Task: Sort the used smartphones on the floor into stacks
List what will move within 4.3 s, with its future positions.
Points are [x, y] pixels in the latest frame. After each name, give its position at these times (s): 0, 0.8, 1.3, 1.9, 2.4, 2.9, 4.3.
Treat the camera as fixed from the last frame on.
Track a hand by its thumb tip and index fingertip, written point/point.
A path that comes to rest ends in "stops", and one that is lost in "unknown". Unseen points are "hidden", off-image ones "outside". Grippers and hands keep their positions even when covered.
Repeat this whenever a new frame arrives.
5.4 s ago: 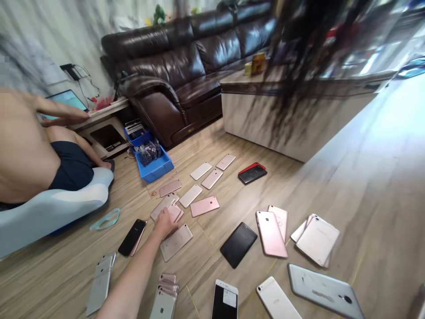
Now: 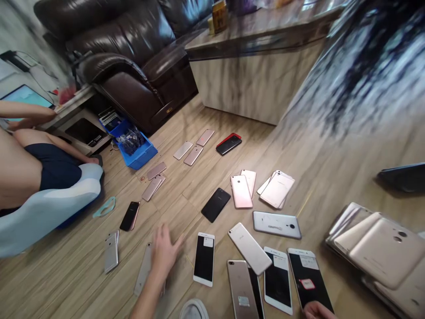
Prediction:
black smartphone: [216, 204] [207, 210] [143, 264] [145, 291] [157, 279] stops
gold smartphone with white front and stickers: [205, 259] [205, 259] [205, 259] [205, 259] [204, 256] [209, 258] [202, 269]
pale gold smartphone: [250, 248] [250, 248] [250, 248] [250, 248] [250, 248] [245, 244] [280, 276]
left hand: [181, 233]/[169, 223] [215, 219]/[206, 202] [153, 256]/[140, 248] [172, 256]/[152, 244] [212, 271]/[207, 259] [205, 263]/[197, 245] [186, 255]/[186, 254]

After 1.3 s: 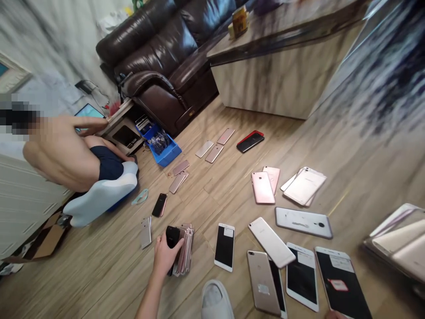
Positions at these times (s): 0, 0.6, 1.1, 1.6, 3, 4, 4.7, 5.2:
black smartphone: [173, 241] [174, 256] [183, 245] stops
pale gold smartphone: [272, 242] [272, 242] [272, 242] [266, 238] [303, 270] [169, 244] [174, 250] [174, 250]
gold dual-camera smartphone with white sticker: [263, 282] [263, 282] [263, 282] [263, 282] [263, 282] [263, 282] [256, 281] [250, 269]
left hand: [180, 238]/[168, 231] [195, 240]/[179, 228] [232, 259]/[227, 248] [226, 251]/[218, 235] [208, 241]/[207, 242] [179, 242]/[165, 236] [257, 285]/[249, 263] outside/[262, 262]

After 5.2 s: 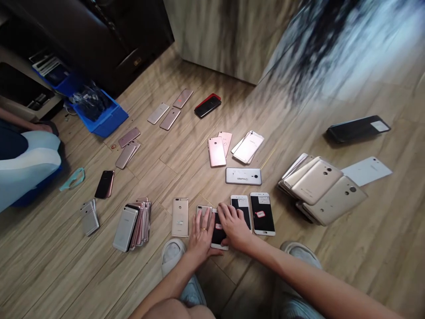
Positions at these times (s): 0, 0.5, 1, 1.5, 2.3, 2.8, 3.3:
rose gold smartphone with stickers: [220, 230] [226, 232] [212, 232] [151, 232] [195, 223] [222, 220] [222, 220]
left hand: [222, 252]/[213, 213] [227, 256]/[214, 219] [212, 231]/[219, 228] [145, 235]/[141, 231] [195, 217]/[192, 213] [220, 215]/[216, 210] [184, 271]/[191, 264]
right hand: [224, 242]/[217, 208] [225, 219]/[224, 210] [237, 203]/[230, 213] [237, 214]/[234, 220] [253, 225]/[251, 227] [233, 228]/[242, 207] [254, 219]/[262, 207]

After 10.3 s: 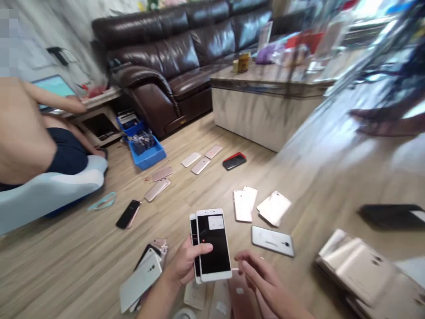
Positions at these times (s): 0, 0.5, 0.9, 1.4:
silver smartphone with white front and label: [195, 245] [227, 261] [212, 257] [209, 277]
silver smartphone with white front and label: [214, 245] [269, 248] [263, 246] [225, 272]
left hand: [211, 247]/[210, 236] [237, 261]/[236, 248] [220, 254]/[223, 242] [224, 269]/[232, 258]
right hand: [246, 262]/[238, 261] [276, 255]/[267, 248] [271, 253]/[263, 246] [238, 273]/[244, 282]

